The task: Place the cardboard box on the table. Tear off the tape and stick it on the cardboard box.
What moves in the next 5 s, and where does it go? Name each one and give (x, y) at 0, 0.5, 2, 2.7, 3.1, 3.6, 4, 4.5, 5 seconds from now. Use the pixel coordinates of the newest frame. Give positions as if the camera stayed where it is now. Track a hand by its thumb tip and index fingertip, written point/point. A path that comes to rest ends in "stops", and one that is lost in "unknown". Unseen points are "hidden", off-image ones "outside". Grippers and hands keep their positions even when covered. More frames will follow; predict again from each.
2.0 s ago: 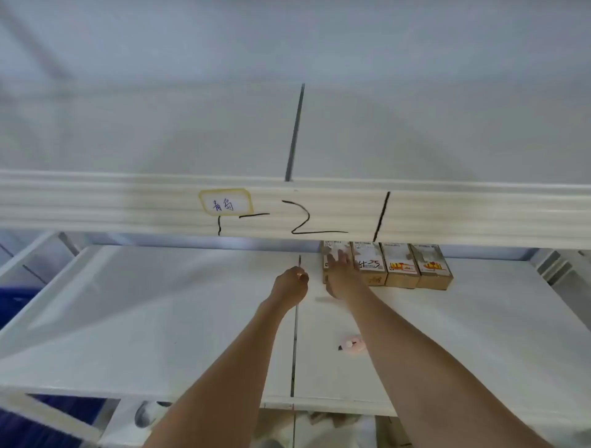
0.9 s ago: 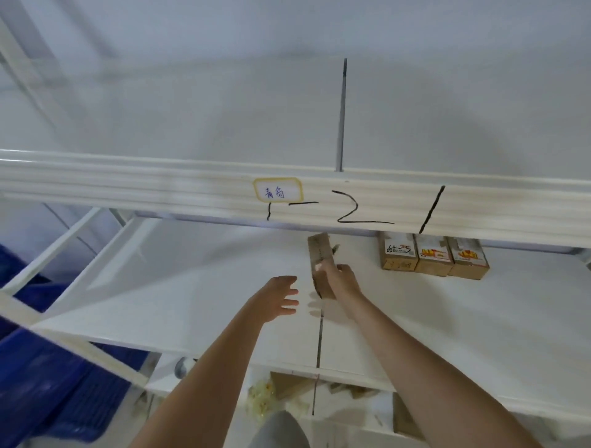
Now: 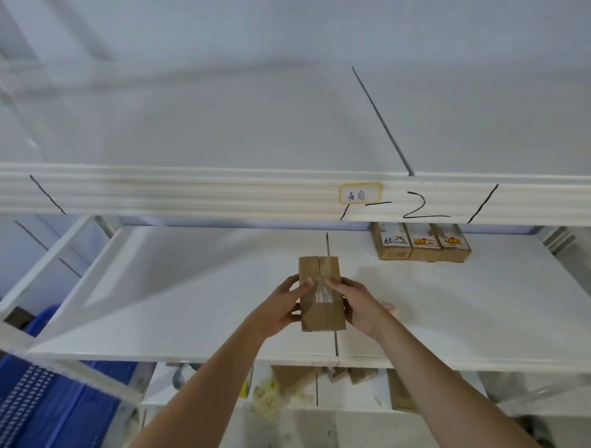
brown taped cardboard box: (321, 293) (321, 291) (329, 306) stops
small pink box cutter: (391, 309) (391, 309) (391, 309) (377, 316) (346, 290) (268, 345) (249, 344) (254, 347) (243, 370)
yellow tape roll: (246, 386) (246, 386) (246, 386) (246, 386) (246, 386) (246, 386) (239, 379) (238, 405) (231, 412)
left hand: (314, 281)/(311, 277) (316, 274)/(313, 275) (272, 305)/(283, 302) (213, 340)/(220, 347) (215, 372)/(220, 379) (222, 378)/(224, 382) (234, 382)/(225, 367) (240, 386)/(238, 376) (240, 384)/(238, 386)
right hand: (322, 280)/(320, 279) (324, 272)/(319, 280) (336, 302)/(346, 309) (376, 318)/(389, 318) (346, 289)/(352, 284) (272, 343)/(269, 337) (257, 344)/(254, 341) (262, 342)/(259, 344) (252, 371)/(244, 368)

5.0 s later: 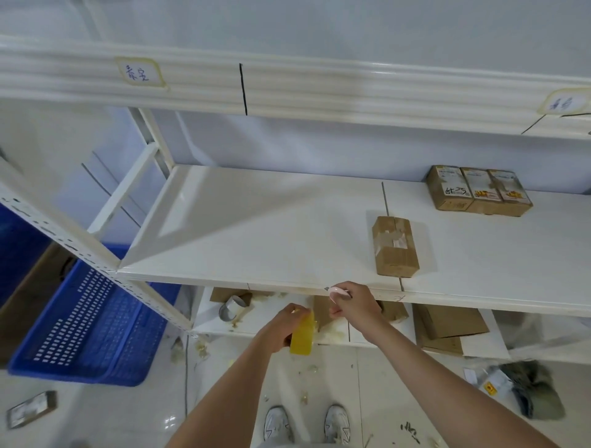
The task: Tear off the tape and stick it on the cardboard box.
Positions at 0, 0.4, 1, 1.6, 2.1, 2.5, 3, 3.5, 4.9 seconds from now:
small pink box cutter: (339, 292) (331, 294) (323, 300) (317, 303) (319, 303) (314, 314) (303, 330) (301, 335) (330, 302)
yellow tape roll: (302, 333) (297, 346) (302, 353) (301, 356) (301, 357) (298, 377) (298, 376) (298, 376) (317, 341)
left hand: (314, 310)/(306, 313) (307, 324)/(302, 324) (309, 327)/(306, 329) (307, 330)/(306, 330) (310, 331)/(304, 335) (305, 350)/(306, 349) (301, 347)/(303, 352) (300, 344)/(301, 351) (315, 308)/(319, 310)
right hand: (334, 297)/(326, 294) (329, 298)/(325, 303) (324, 304)/(317, 307) (318, 304)/(311, 308) (319, 305)/(312, 309) (317, 316)/(311, 322) (301, 333)/(302, 340) (305, 332)/(311, 342) (307, 307)/(324, 312)

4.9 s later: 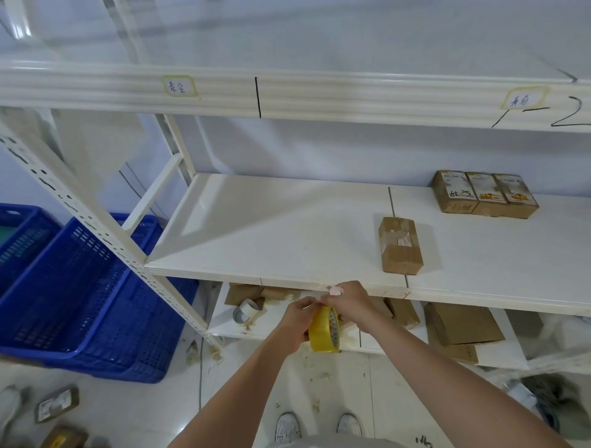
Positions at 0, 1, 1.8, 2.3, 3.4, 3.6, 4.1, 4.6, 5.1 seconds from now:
small pink box cutter: (335, 291) (288, 276) (281, 263) (290, 259) (416, 237) (462, 240) (521, 264) (515, 273) (514, 270)
yellow tape roll: (324, 330) (276, 315) (274, 308) stops
strip of clear tape: hidden hidden hidden hidden (408, 242) (458, 249) (517, 271) (514, 279) (408, 291)
left hand: (322, 299)/(326, 302) (277, 285)/(276, 289) (270, 282)/(259, 293) (271, 281)/(261, 294) (405, 241)/(413, 244) (453, 244)/(456, 246) (502, 274)/(513, 268) (506, 278)/(511, 271) (399, 293)/(403, 298)
right hand: (315, 297)/(331, 303) (287, 283)/(286, 291) (286, 271)/(286, 263) (279, 274)/(290, 260) (412, 237)/(413, 235) (463, 241)/(460, 240) (520, 261)/(524, 269) (521, 278)/(519, 283) (442, 267)/(439, 265)

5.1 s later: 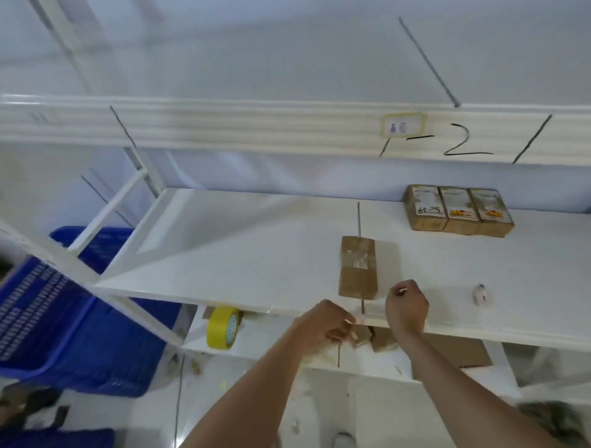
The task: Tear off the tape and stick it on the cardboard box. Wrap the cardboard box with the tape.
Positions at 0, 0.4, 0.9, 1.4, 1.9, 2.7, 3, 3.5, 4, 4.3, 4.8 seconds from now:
strip of clear tape: (357, 320) (262, 324) (270, 325) (271, 335) (264, 327) (264, 310) (264, 291) (283, 273) (336, 269) (356, 271) (359, 260)
left hand: (347, 321)/(352, 326) (250, 318)/(251, 318) (264, 324)/(265, 321) (266, 329)/(265, 329) (262, 333)/(261, 334) (260, 313)/(262, 311) (255, 297)/(254, 296) (275, 285)/(275, 282) (322, 279)/(316, 276) (341, 276)/(331, 277) (339, 257)/(332, 260)
right hand: (396, 293)/(392, 291) (282, 342)/(280, 335) (271, 329)/(264, 329) (270, 323)/(270, 332) (265, 316)/(268, 319) (269, 307)/(265, 298) (269, 283)/(270, 284) (290, 264)/(294, 262) (353, 257)/(350, 261) (375, 265)/(375, 266) (383, 257)/(383, 259)

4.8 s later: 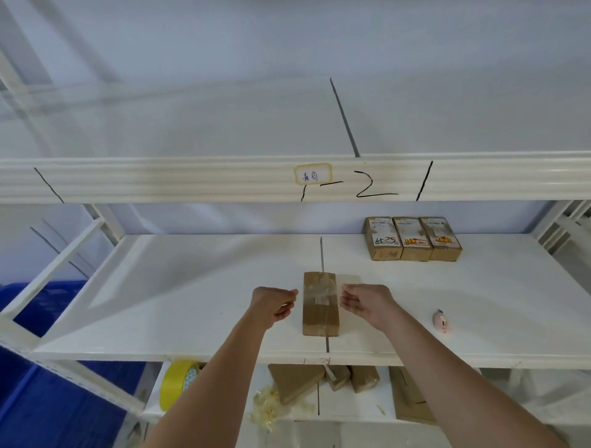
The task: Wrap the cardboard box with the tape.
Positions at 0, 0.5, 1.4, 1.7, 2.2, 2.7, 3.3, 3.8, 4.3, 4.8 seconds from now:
left hand: (299, 295)/(293, 298) (301, 290)/(294, 294) (297, 293)/(292, 300) (299, 296)/(293, 302) (302, 305)/(295, 310) (303, 305)/(294, 312) (304, 309)/(296, 313) (308, 304)/(298, 306) (304, 294)/(300, 299) (314, 295)/(306, 293)
right hand: (341, 291)/(342, 292) (343, 295)/(346, 296) (344, 299)/(348, 301) (345, 302)/(347, 304) (339, 306)/(340, 307) (341, 309)/(336, 307) (342, 310)/(335, 306) (338, 307)/(340, 308) (339, 289)/(342, 293) (324, 298)/(335, 298)

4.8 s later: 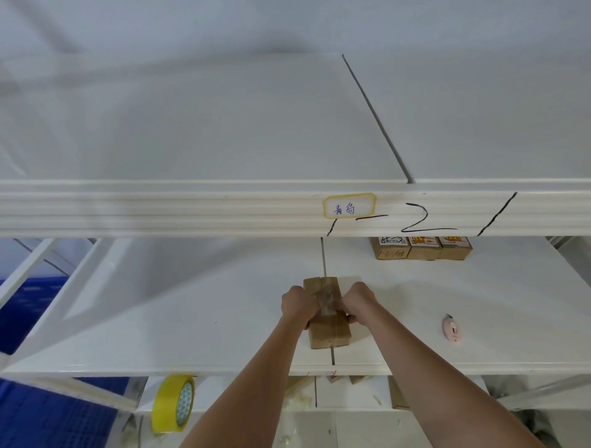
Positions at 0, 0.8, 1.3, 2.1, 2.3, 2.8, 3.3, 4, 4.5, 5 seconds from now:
left hand: (317, 303)/(309, 301) (321, 303)/(304, 304) (317, 293)/(302, 299) (325, 318)/(307, 316) (325, 318)/(306, 318) (311, 317)/(310, 323) (324, 328)/(312, 325) (314, 309)/(299, 309) (323, 313)/(305, 312) (318, 295)/(302, 295)
right hand: (328, 306)/(340, 305) (327, 307)/(338, 308) (327, 296)/(341, 303) (329, 321)/(341, 313) (334, 317)/(344, 309) (334, 321)/(340, 326) (334, 326)/(341, 327) (341, 315)/(346, 315) (337, 309)/(341, 309) (323, 299)/(338, 308)

